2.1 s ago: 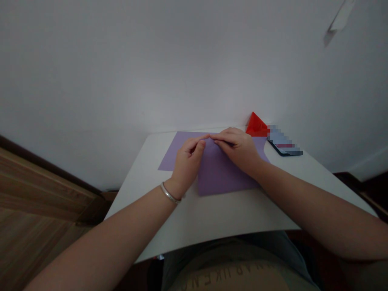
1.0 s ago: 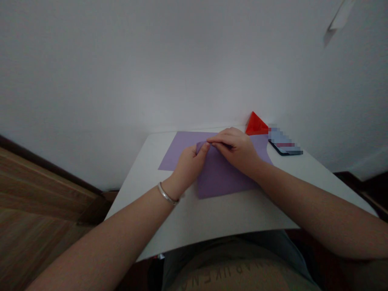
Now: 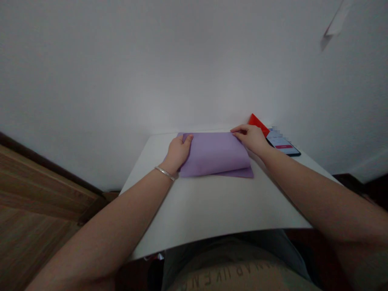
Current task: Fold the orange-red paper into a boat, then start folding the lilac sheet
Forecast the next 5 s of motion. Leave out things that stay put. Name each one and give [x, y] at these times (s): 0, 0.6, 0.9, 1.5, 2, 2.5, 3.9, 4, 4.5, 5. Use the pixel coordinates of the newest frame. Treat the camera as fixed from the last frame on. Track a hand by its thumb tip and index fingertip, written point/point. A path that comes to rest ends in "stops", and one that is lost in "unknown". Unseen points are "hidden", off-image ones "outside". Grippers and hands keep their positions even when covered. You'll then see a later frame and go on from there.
left hand: [192, 134]/[192, 143] [194, 144]/[194, 144] [194, 147]/[193, 148] [199, 150]/[206, 150] [201, 151]/[205, 149] [203, 156]/[205, 147] [203, 148]/[204, 149] [204, 148]/[203, 148] [204, 150]/[207, 147] [208, 157]/[212, 148]
right hand: [234, 134]/[231, 132] [229, 140]/[226, 141] [229, 141]/[226, 142] [227, 145]/[219, 145] [214, 153]/[222, 147] [212, 157]/[222, 146] [212, 157]/[221, 146] [213, 153]/[221, 146] [210, 145]/[219, 143] [208, 152]/[221, 146]

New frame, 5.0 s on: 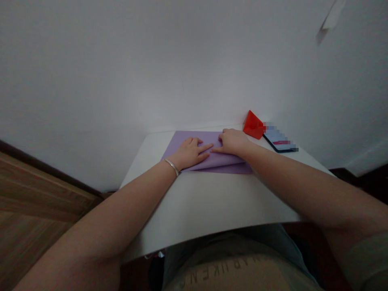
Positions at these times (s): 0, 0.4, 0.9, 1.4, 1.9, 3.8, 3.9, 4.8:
lilac paper sheet: [212, 154] [213, 155] [213, 153] [213, 153] [212, 152] [221, 148] [221, 150] [223, 151]
left hand: [209, 154]/[212, 145] [209, 156]/[215, 148] [212, 163]/[215, 147] [212, 165]/[215, 146] [205, 152]/[203, 140] [192, 137]/[191, 135] [191, 136]/[194, 141] [200, 142]/[200, 132]
right hand: [209, 148]/[221, 142] [209, 151]/[221, 143] [212, 162]/[221, 142] [212, 164]/[220, 141] [212, 162]/[220, 141] [240, 135]/[234, 129] [240, 139]/[235, 130] [223, 140]/[220, 128]

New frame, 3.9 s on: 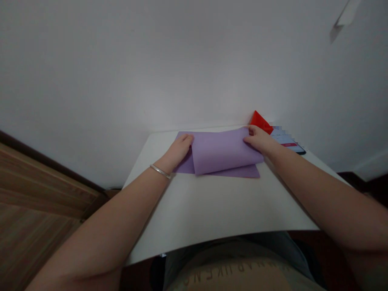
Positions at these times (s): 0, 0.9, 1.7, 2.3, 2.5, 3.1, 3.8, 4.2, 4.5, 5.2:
lilac paper sheet: [224, 151] [226, 153] [237, 164] [237, 166] [237, 166] [234, 165] [234, 165] [236, 167] [234, 165] [222, 151]
left hand: [193, 136]/[196, 141] [202, 142]/[202, 132] [213, 138]/[213, 142] [213, 141]/[212, 143] [214, 139]/[211, 144] [211, 135]/[208, 138] [213, 135]/[211, 135] [213, 137]/[218, 134] [211, 138]/[212, 135] [195, 133]/[199, 130]
right hand: [244, 140]/[239, 130] [227, 140]/[223, 128] [220, 138]/[216, 133] [219, 140]/[216, 138] [218, 140]/[214, 139] [216, 140]/[212, 134] [217, 135]/[213, 135] [215, 135]/[206, 137] [214, 134]/[207, 133] [237, 133]/[232, 132]

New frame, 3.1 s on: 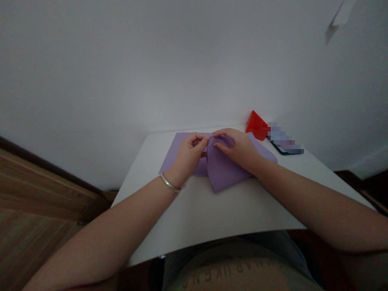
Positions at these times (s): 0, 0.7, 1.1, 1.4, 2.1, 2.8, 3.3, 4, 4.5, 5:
lilac paper sheet: [234, 168] [234, 168] [236, 170] [233, 168] [221, 154] [221, 156] [219, 156] [218, 160] [220, 156] [219, 155]
left hand: [211, 138]/[208, 141] [213, 138]/[211, 139] [213, 140]/[218, 137] [211, 141]/[212, 138] [195, 136]/[198, 133] [195, 143]/[199, 141] [197, 149]/[202, 148] [205, 153]/[210, 150] [206, 157]/[210, 150] [204, 154]/[211, 149]
right hand: [216, 143]/[212, 137] [216, 139]/[213, 139] [215, 139]/[207, 141] [214, 138]/[208, 137] [236, 136]/[232, 134] [232, 139]/[232, 138] [231, 141]/[228, 137] [223, 152]/[213, 152] [204, 174]/[201, 169] [199, 181]/[193, 182]

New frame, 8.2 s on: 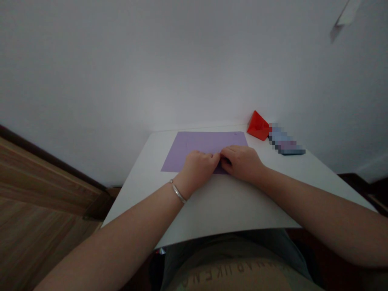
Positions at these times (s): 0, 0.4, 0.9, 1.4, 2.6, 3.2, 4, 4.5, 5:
lilac paper sheet: [215, 148] [216, 148] [219, 145] [220, 144] [220, 145] [220, 143] [222, 145] [222, 140] [224, 142]
left hand: [214, 161]/[213, 163] [215, 161]/[213, 162] [206, 153]/[203, 154] [206, 152]/[203, 153] [197, 152]/[198, 153] [200, 152]/[201, 139] [210, 154]/[211, 144] [207, 140]/[208, 148] [206, 139]/[208, 142]
right hand: [224, 159]/[224, 160] [226, 159]/[225, 161] [241, 151]/[237, 149] [242, 148]/[234, 144] [238, 152]/[236, 154] [239, 148]/[238, 149] [245, 148]/[240, 146] [240, 141]/[241, 139] [242, 140]/[244, 138]

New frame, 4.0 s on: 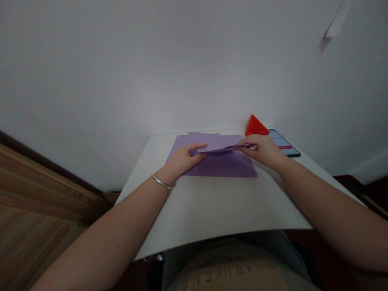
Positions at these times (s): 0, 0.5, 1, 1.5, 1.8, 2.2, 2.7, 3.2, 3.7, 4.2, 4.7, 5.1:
lilac paper sheet: [217, 145] [217, 141] [219, 142] [219, 144] [220, 147] [219, 152] [219, 154] [221, 155] [221, 155] [218, 155] [219, 156] [218, 159]
left hand: [206, 155]/[207, 145] [202, 141]/[203, 149] [201, 140]/[204, 143] [205, 143]/[208, 145] [209, 149]/[209, 143] [204, 143]/[202, 136] [202, 143]/[201, 135] [203, 144]/[206, 138] [201, 144]/[203, 137] [196, 142]/[199, 137] [196, 143]/[201, 142] [196, 150]/[203, 150]
right hand: [239, 149]/[235, 147] [234, 141]/[236, 140] [236, 140]/[238, 139] [234, 141]/[237, 144] [233, 143]/[236, 143] [232, 146]/[234, 142] [232, 145]/[233, 141] [234, 141]/[235, 139] [233, 141]/[234, 137] [232, 142]/[237, 137] [233, 142]/[235, 142] [229, 146]/[228, 147]

